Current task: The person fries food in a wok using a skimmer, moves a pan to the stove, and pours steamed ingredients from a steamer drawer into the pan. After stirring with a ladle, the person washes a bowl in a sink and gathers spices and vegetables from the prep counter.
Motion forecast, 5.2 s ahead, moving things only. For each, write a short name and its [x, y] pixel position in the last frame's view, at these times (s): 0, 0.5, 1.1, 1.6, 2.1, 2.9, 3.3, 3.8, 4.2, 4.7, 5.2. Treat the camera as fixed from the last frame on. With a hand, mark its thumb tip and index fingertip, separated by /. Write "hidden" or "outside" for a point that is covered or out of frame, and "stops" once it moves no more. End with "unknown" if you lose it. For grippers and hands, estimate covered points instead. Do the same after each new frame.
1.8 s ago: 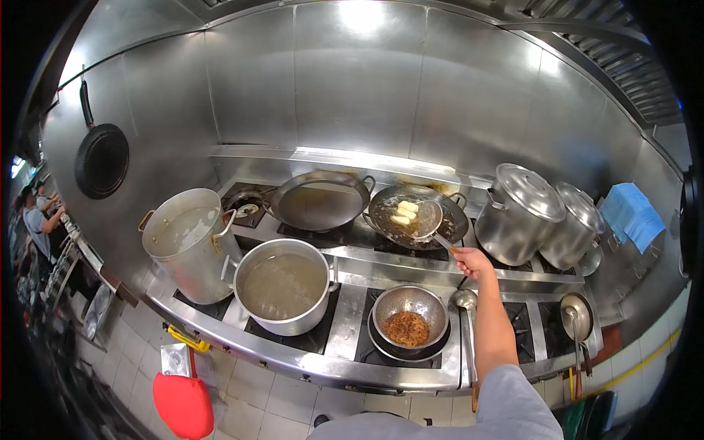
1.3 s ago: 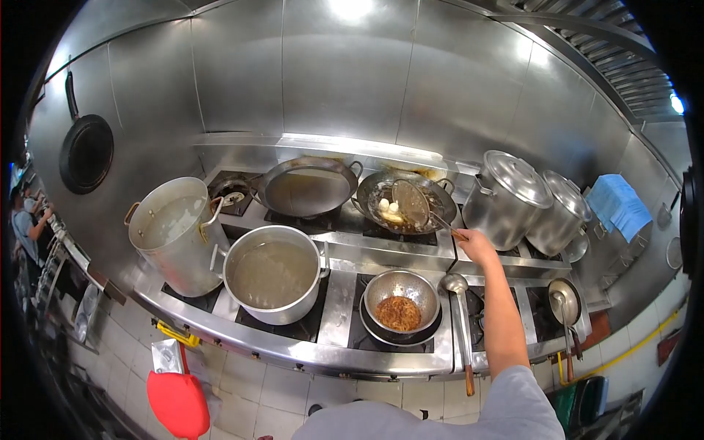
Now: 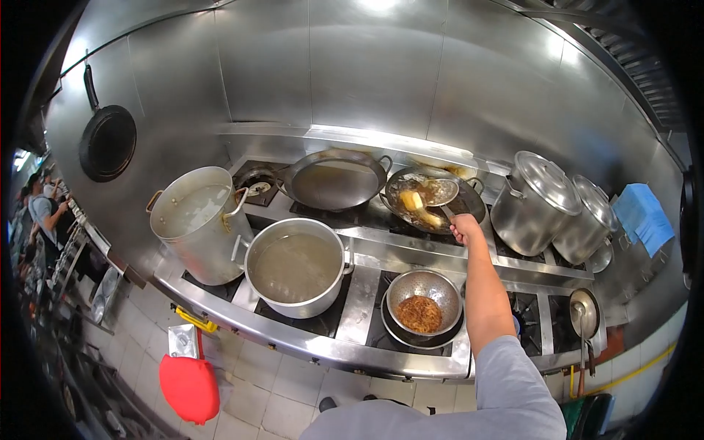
mesh skimmer with wooden handle: hidden hidden [458, 200] [435, 296] [426, 300] [432, 304] [456, 255] [488, 181] [452, 214] [450, 211] [488, 191]

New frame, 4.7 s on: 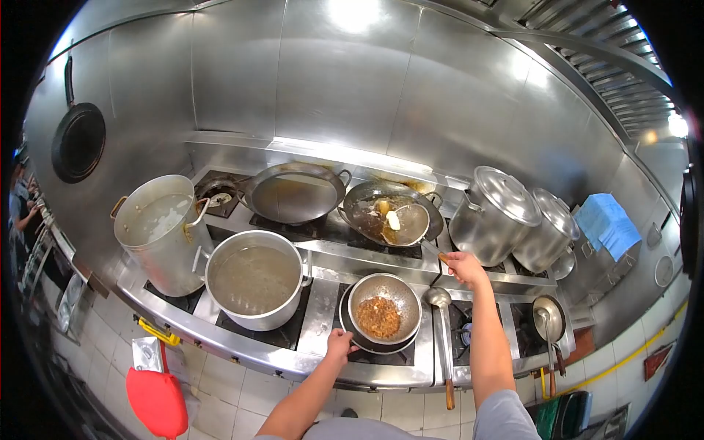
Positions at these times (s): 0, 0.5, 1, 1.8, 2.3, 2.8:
mesh skimmer with wooden handle: [407, 224] [445, 205] [418, 216] [441, 209] [413, 213] [406, 217]
left hand: [352, 331]/[347, 330] [354, 331]/[349, 331] [354, 334]/[348, 335] [355, 334]/[348, 334] [348, 342]/[342, 338] [274, 410]/[275, 409]
right hand: [449, 260]/[445, 254] [468, 248]/[469, 237] [440, 250]/[435, 246] [467, 254]/[468, 244] [436, 246]/[433, 241] [445, 260]/[443, 249]

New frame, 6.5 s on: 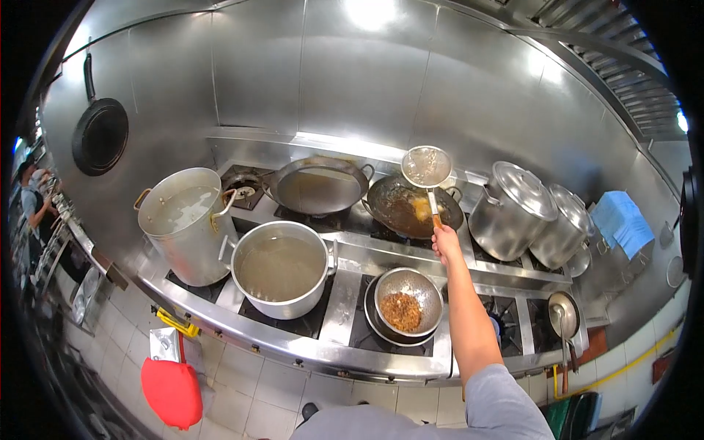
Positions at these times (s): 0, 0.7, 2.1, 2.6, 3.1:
mesh skimmer with wooden handle: [427, 167] [406, 306] [458, 207] [442, 208] [425, 209]
left hand: [267, 438]/[270, 437] [266, 405]/[265, 404] [262, 426]/[264, 425] unknown
right hand: [436, 229]/[434, 231] [450, 383]/[455, 364] [474, 241]/[471, 237] unknown

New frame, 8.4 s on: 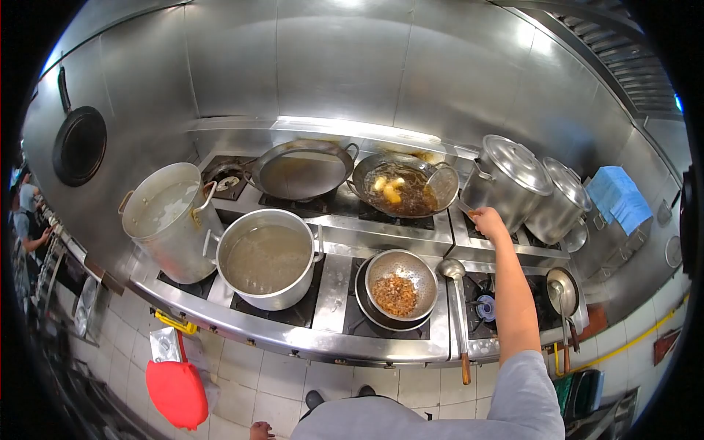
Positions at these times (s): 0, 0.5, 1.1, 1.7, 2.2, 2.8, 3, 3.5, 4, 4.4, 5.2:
mesh skimmer with wooden handle: [441, 189] [406, 197] [385, 174] [420, 189] [405, 292] [389, 294] [384, 301] [390, 318] stops
left hand: [266, 422]/[266, 422] [267, 425]/[267, 425] [273, 430]/[273, 429] [269, 420]/[269, 419] [265, 385]/[265, 386] [259, 417]/[260, 415] outside outside outside outside unknown
right hand: [476, 213]/[476, 208] [464, 220]/[459, 217] [422, 207]/[420, 206] [449, 282]/[448, 280] [446, 373]/[443, 353] [428, 360]/[422, 352] [431, 353]/[415, 354] [352, 402]/[348, 405] outside outside unknown

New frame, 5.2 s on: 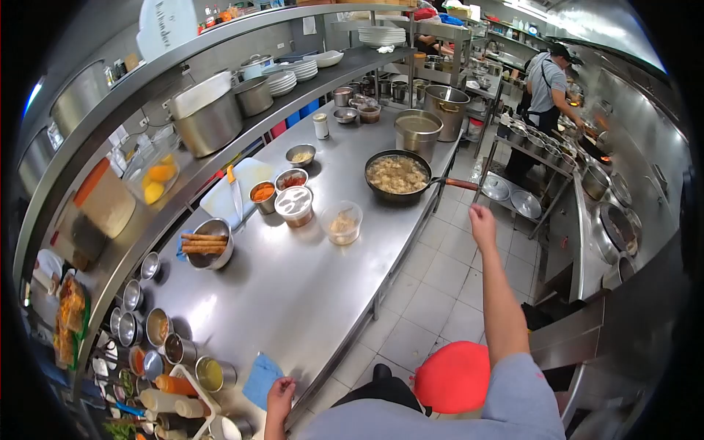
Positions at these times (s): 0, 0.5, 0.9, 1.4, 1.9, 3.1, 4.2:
black frying pan with meat and broth: [398, 176] [398, 174] [397, 173] [398, 174] [417, 194] hidden hidden
left hand: [293, 383]/[291, 377] [306, 377]/[307, 374] [316, 367]/[316, 360] [314, 369]/[314, 362] [304, 380]/[303, 375] outside outside
right hand: [470, 208]/[473, 205] [452, 185]/[459, 180] [425, 206]/[430, 208] [390, 208]/[398, 210] [417, 243]/[422, 244] unknown

